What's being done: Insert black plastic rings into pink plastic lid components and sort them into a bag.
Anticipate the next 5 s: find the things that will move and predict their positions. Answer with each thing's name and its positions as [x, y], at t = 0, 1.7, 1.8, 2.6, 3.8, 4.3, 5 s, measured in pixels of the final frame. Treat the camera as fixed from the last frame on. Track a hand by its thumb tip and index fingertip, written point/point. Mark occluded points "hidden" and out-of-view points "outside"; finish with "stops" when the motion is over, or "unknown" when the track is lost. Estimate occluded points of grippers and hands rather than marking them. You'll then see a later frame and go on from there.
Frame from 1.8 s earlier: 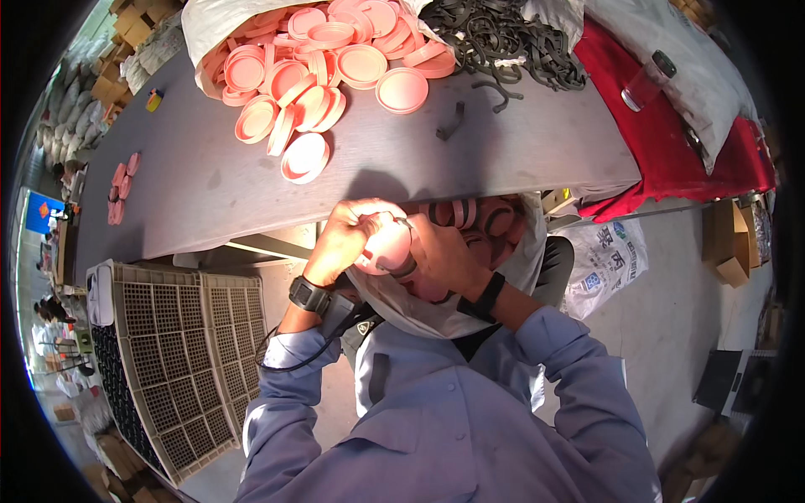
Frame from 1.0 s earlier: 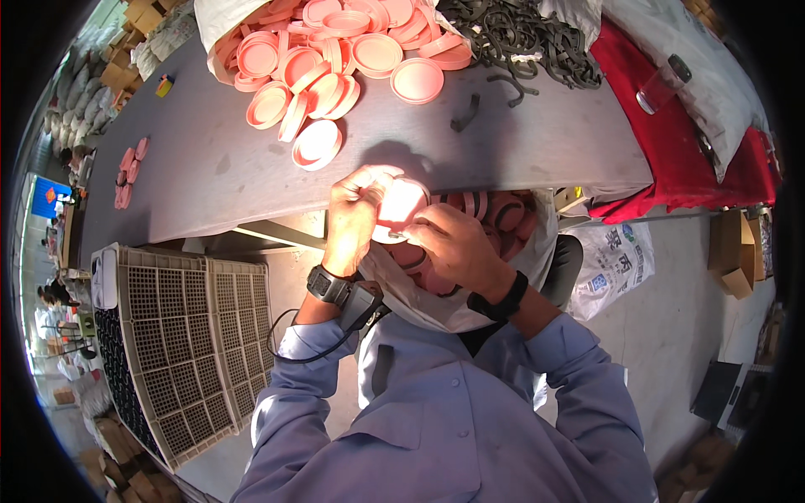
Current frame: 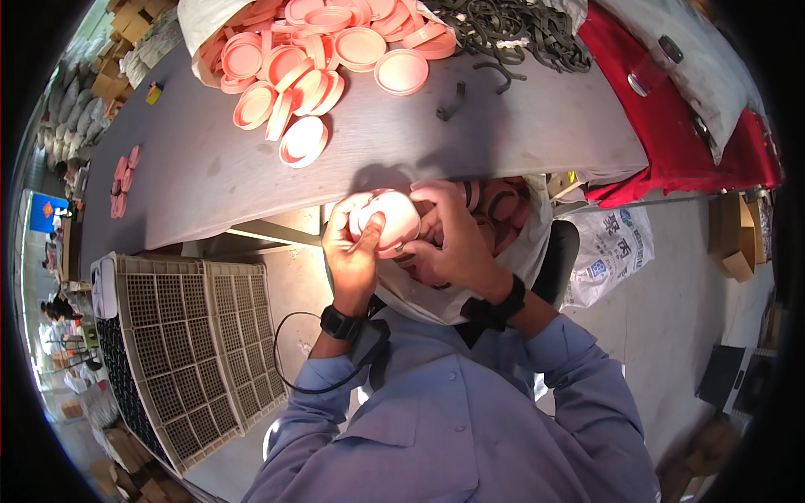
pink plastic lid: [303, 142] [298, 138] [322, 152] [376, 166] [387, 216] [380, 196] [384, 188]
black curved plastic ring: [455, 103] [449, 111] [446, 102] [419, 151] [388, 196] [389, 180] [384, 207]
left hand: [378, 214]/[371, 197] [310, 146]/[297, 129] [321, 154]/[313, 138] [361, 170]/[350, 144] [383, 185]/[395, 175] [374, 164]/[384, 159] [372, 156]/[380, 150]
right hand: [408, 246]/[413, 205] [442, 129]/[445, 104] [446, 122]/[451, 114] [420, 151]/[418, 149] [420, 182]/[411, 171] [407, 184]/[394, 164] [399, 211]/[403, 203]

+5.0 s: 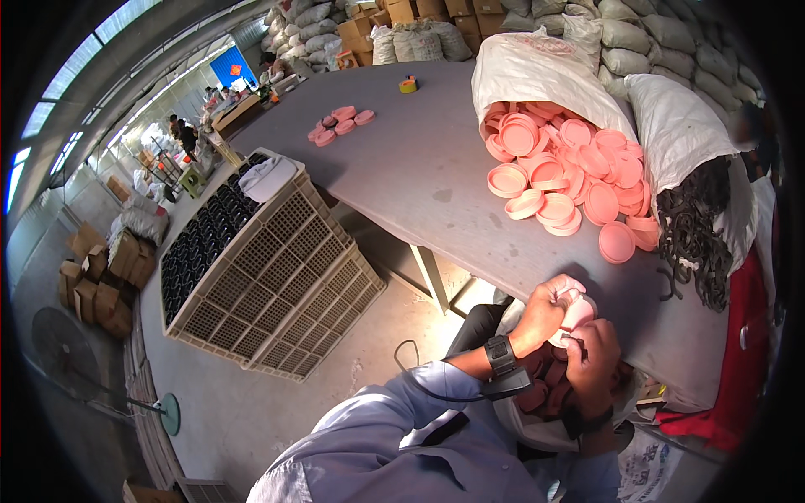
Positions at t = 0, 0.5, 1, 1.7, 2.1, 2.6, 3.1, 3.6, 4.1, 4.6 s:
pink plastic lid: [572, 318] [562, 330] [565, 328] [556, 325] [552, 338] [581, 357] hidden hidden hidden hidden
black curved plastic ring: [570, 331] [561, 339] [565, 324] [571, 303] [570, 334] [584, 353] hidden hidden hidden hidden
pink plastic lid: [616, 241] [616, 241] [616, 241] [616, 241] [616, 241] [616, 241] [617, 243] [592, 256] [585, 311] [589, 298]
black curved plastic ring: [670, 279] [670, 279] [670, 279] [670, 279] [670, 279] [670, 279] [671, 281] [657, 286] [621, 307] [615, 316]
left hand: [575, 291]/[582, 291] [561, 310]/[569, 305] [556, 309]/[567, 303] [556, 301]/[561, 293] [552, 335]/[565, 310] [576, 368]/[588, 337] [616, 271]/[626, 230] [596, 258]/[600, 237] [583, 314]/[595, 281] [583, 298]/[581, 272]
right hand: [570, 339]/[577, 336] [565, 353]/[567, 348] [563, 353]/[570, 345] [570, 343]/[569, 334] [546, 362]/[568, 334] [575, 388]/[591, 357] [670, 295]/[682, 283] [652, 304]/[654, 286] [620, 301]/[621, 295] [614, 314]/[613, 313]

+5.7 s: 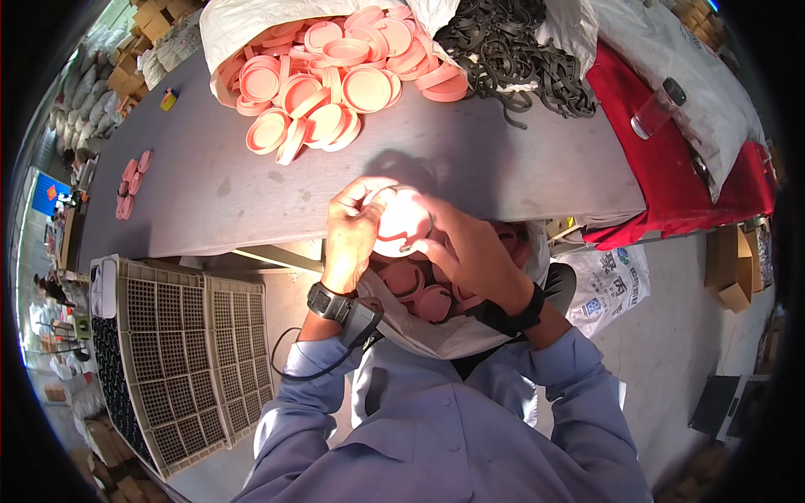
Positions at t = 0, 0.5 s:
left hand: [390, 195]/[398, 184] [389, 215]/[388, 208]

